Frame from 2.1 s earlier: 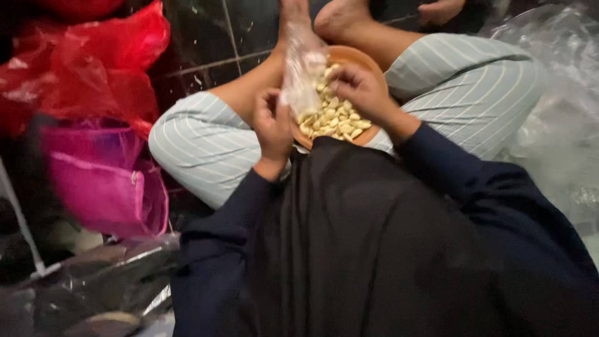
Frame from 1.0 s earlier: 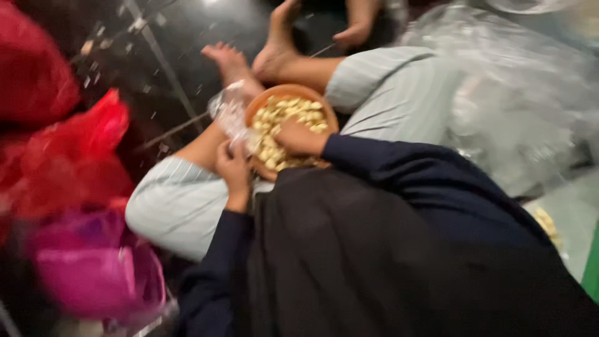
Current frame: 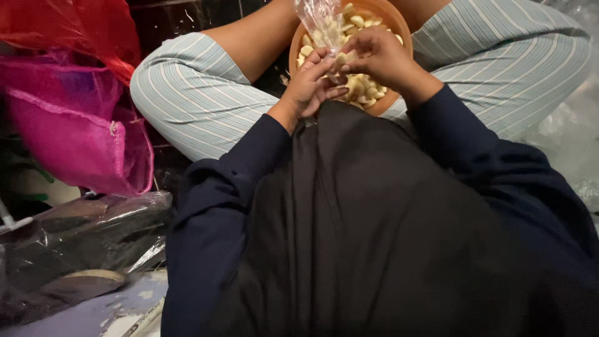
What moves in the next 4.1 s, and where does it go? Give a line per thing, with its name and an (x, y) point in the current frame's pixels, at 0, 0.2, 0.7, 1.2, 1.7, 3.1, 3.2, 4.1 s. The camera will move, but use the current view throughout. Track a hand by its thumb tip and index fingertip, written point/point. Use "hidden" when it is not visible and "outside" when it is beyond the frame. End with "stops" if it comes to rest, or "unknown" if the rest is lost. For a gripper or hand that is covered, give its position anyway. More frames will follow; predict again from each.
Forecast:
small clear plastic bag for garlic: (323, 28) (333, 27) (325, 41) (326, 42) (323, 35) (333, 38) stops
left hand: (336, 61)/(336, 56) (341, 62)/(335, 57) (318, 48)/(316, 46) (319, 54)/(318, 54) (322, 60)/(309, 47) (324, 58)/(306, 40) (326, 62)/(306, 36) (325, 68)/(321, 44)
right hand: (336, 74)/(340, 60) (340, 70)/(345, 51) (339, 122)/(355, 127) (357, 106)/(349, 93) (349, 72)/(349, 68) (350, 80)/(361, 40) (359, 69)/(367, 37) (364, 59)/(358, 41)

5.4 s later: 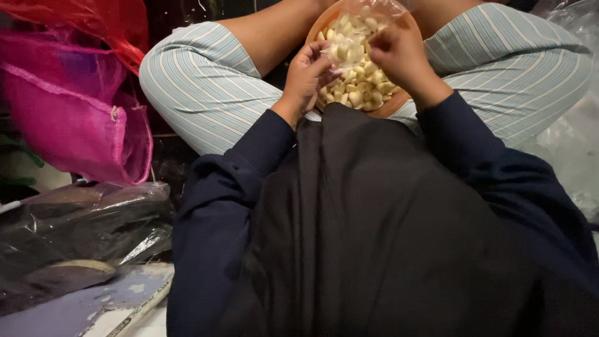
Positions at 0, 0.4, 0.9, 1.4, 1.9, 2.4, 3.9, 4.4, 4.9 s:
small clear plastic bag for garlic: (352, 43) (354, 40) (357, 29) (359, 30) (358, 25) (356, 23) (357, 37) (354, 33) (349, 32)
right hand: (369, 52)/(367, 49) (346, 92)/(364, 60) (343, 98)/(360, 65) (359, 92)/(357, 80) (355, 61)/(361, 47) (360, 67)/(342, 55) (369, 92)/(367, 69) (360, 63)/(366, 51) (363, 49)/(359, 38)

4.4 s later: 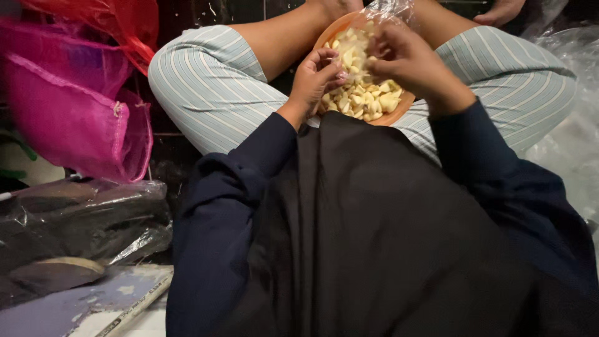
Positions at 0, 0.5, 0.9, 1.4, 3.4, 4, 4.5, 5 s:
small clear plastic bag for garlic: (358, 45) (353, 43) (363, 39) (322, 58) (555, 292) hidden hidden hidden
small clear plastic bag for garlic: hidden hidden hidden hidden hidden outside (360, 14) (328, 13)
left hand: (343, 63)/(339, 57) (341, 63)/(338, 56) (346, 40)/(346, 38) (389, 74)/(386, 49) (327, 67)/(326, 57) (369, 84)/(360, 49) (348, 89)/(344, 78) (343, 93)/(340, 82)
right hand: (366, 70)/(373, 59) (369, 58)/(366, 48) (404, 26)/(394, 25) (377, 35)/(378, 33) unknown

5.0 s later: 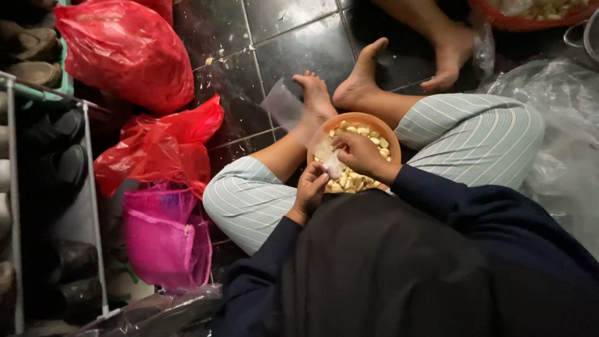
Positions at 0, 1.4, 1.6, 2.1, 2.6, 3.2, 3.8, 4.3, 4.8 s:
small clear plastic bag for garlic: (304, 129) (320, 154) (327, 157) (321, 152) (288, 145) (308, 141) (321, 154) (328, 148) (328, 140)
left hand: (333, 174)/(329, 167) (338, 177)/(338, 171) (348, 184)/(349, 179) (337, 173)/(336, 169) (312, 161)/(307, 156) (339, 159)/(331, 150) (340, 159)/(337, 156) (346, 164)/(339, 158) (334, 156)/(333, 157)
right hand: (337, 155)/(329, 147) (351, 40)/(342, 60) (346, 40)/(334, 69) (310, 107)/(315, 97) (345, 189)/(344, 172) (345, 166)/(342, 155) (341, 164)/(338, 150) (341, 168)/(351, 157) (337, 166)/(327, 164)

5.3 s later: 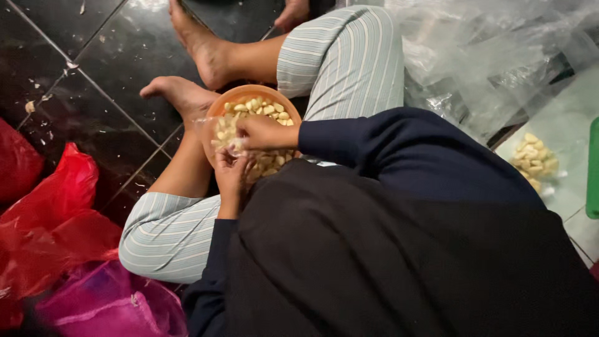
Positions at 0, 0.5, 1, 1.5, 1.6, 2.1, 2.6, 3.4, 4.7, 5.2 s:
small clear plastic bag for garlic: (225, 134) (230, 143) (227, 142) (229, 144) (228, 145) (227, 147) (224, 144) (225, 142) (222, 147) (221, 148)
left hand: (247, 151)/(232, 144) (219, 153)/(216, 152) (232, 154)/(213, 147) (236, 152)/(212, 142) (239, 151)/(216, 141) (236, 158)/(221, 147) (233, 152)/(216, 143) (228, 155)/(208, 146) (212, 153)/(211, 152) (223, 154)/(211, 150)
right hand: (238, 151)/(236, 142) (264, 153)/(261, 138) (266, 169)/(260, 148) (264, 161)/(259, 148) (254, 150)/(253, 144) (238, 143)/(229, 142) (256, 145)/(255, 137) (269, 167)/(257, 148) (281, 157)/(279, 147) (279, 137)/(274, 136)

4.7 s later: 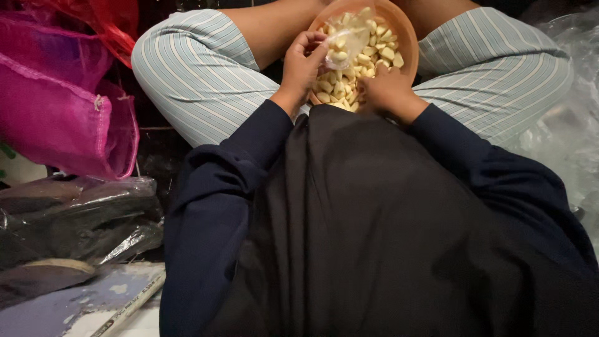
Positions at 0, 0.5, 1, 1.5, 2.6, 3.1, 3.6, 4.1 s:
left hand: (332, 41)/(329, 40) (339, 52)/(331, 38) (329, 38)/(331, 32) (332, 42)/(332, 39) (338, 63)/(342, 39) (342, 48)/(344, 44) (350, 47)/(352, 37) (344, 45)/(346, 36)
right hand: (360, 103)/(362, 93) (377, 86)/(373, 81) (339, 58)/(325, 46) (344, 52)/(346, 48) (360, 101)/(358, 81) (382, 85)/(378, 72) (360, 60)/(355, 42) (380, 68)/(373, 40)

